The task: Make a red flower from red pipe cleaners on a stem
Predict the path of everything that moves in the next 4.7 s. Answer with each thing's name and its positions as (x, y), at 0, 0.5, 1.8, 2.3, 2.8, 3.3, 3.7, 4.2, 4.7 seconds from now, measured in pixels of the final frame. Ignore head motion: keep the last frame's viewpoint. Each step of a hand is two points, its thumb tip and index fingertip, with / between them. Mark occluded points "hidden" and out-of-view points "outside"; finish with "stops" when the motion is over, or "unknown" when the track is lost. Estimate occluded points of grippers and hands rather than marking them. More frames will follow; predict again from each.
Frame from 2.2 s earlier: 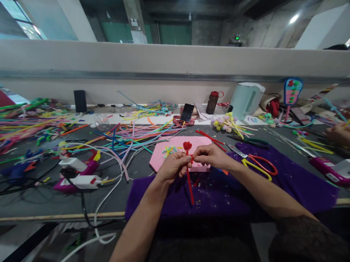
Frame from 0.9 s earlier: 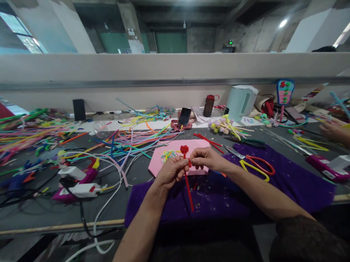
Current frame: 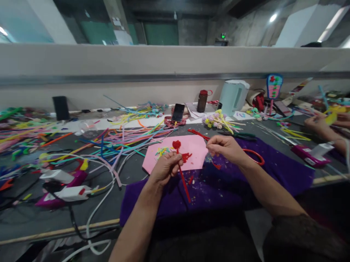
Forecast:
blue hot glue gun: (211, 169) (214, 169) (208, 156) (203, 155) (201, 156) stops
right hand: (209, 148)/(208, 150) (226, 180)/(226, 172) (214, 177)/(206, 167) (210, 171)/(203, 170) (209, 171)/(204, 174) (208, 173)/(204, 175) (208, 173)/(203, 175) (208, 174)/(205, 178) (208, 173)/(205, 178)

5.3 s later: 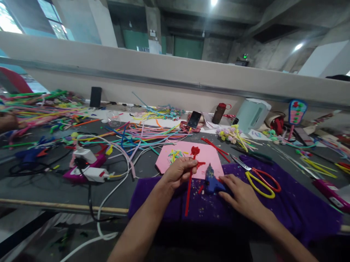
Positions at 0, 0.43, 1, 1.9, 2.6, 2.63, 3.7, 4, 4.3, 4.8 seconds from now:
red pipe cleaner flower on a stem: (191, 176) (195, 179) (192, 180) (192, 184) (192, 184) (192, 184) (195, 176) (195, 174) (196, 173) (194, 168)
short red pipe cleaner petal piece: (201, 164) (205, 169) (211, 157) (207, 164) (207, 164) (207, 164) hidden hidden hidden hidden
left hand: (198, 161)/(195, 169) (203, 166)/(199, 175) (204, 169)/(204, 174) (206, 172)/(206, 179) (206, 173)/(206, 179) (206, 173)/(206, 179) (204, 165)/(203, 170) (205, 166)/(201, 172) (205, 166)/(202, 171) (200, 161)/(198, 166)
right hand: (224, 191)/(219, 177) (211, 174)/(207, 170) (217, 157)/(214, 157) (213, 166)/(210, 168) (213, 166)/(210, 169) (213, 166)/(210, 169) (220, 157)/(216, 151) (212, 162)/(210, 163) (209, 163)/(208, 163) (202, 160)/(200, 159)

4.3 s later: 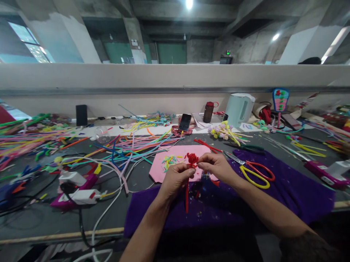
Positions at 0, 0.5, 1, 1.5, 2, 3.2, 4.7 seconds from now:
red pipe cleaner flower on a stem: (188, 178) (185, 174) (183, 173) (184, 172) (186, 174) (185, 179) (193, 175)
left hand: (195, 170)/(194, 175) (189, 166)/(189, 171) (186, 164)/(187, 170) (182, 160)/(187, 159) (182, 160)/(183, 158) (184, 163)/(185, 167) (182, 161)/(184, 166)
right hand: (199, 166)/(198, 166) (190, 164)/(189, 163) (187, 160)/(186, 160) (185, 168)/(184, 171) (184, 170)/(187, 175) (183, 173)/(188, 178) (190, 167)/(189, 171)

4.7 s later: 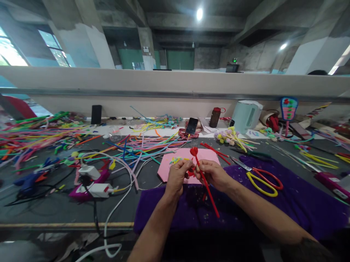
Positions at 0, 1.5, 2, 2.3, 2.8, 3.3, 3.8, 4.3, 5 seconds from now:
red pipe cleaner flower on a stem: (202, 175) (195, 176) (195, 177) (193, 176) (199, 177) (193, 174) (188, 174) stops
left hand: (191, 162)/(193, 167) (198, 166)/(196, 169) (200, 167)/(199, 170) (195, 164)/(194, 167) (196, 164)/(195, 164) (192, 162)/(191, 163) stops
right hand: (199, 168)/(198, 172) (202, 161)/(202, 163) (202, 160)/(203, 165) (205, 156)/(204, 164) (195, 170)/(198, 177) (208, 156)/(207, 161) (206, 164)/(202, 164) (204, 162)/(203, 162) (205, 160)/(203, 159)

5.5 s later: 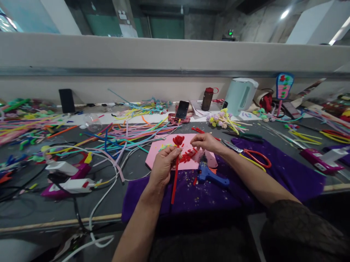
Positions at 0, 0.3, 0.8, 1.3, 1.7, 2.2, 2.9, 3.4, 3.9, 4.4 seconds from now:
short red pipe cleaner petal piece: hidden (193, 152) (190, 152) (185, 153) stops
left hand: (181, 150)/(181, 153) (182, 150)/(181, 153) (182, 150)/(182, 153) (183, 151)/(182, 155) (184, 151)/(181, 158) (183, 152)/(181, 161) (181, 151)/(181, 157) stops
right hand: (193, 144)/(192, 145) (196, 150)/(196, 150) (194, 145)/(192, 145) (188, 154)/(186, 152) (186, 155)/(185, 154) (187, 155)/(187, 156) (190, 152)/(186, 152) (189, 153)/(188, 154) (189, 150)/(188, 151) (188, 152)/(187, 155)

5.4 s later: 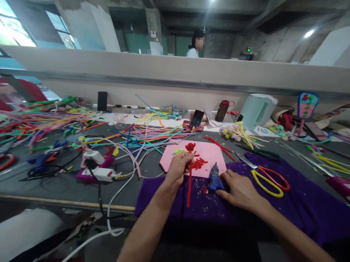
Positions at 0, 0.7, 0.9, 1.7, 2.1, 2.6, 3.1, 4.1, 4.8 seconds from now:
blue hot glue gun: (215, 181) (229, 166) (226, 163) (222, 161) (220, 161) (219, 161) (216, 163) (218, 164) (218, 176)
right hand: (219, 190)/(223, 181) (229, 178)/(219, 173) (227, 176)/(214, 173) (224, 172)/(214, 172) (223, 172)/(214, 177) (222, 171)/(216, 180) (220, 174)/(213, 177) (221, 173)/(214, 180) (226, 185)/(224, 176)

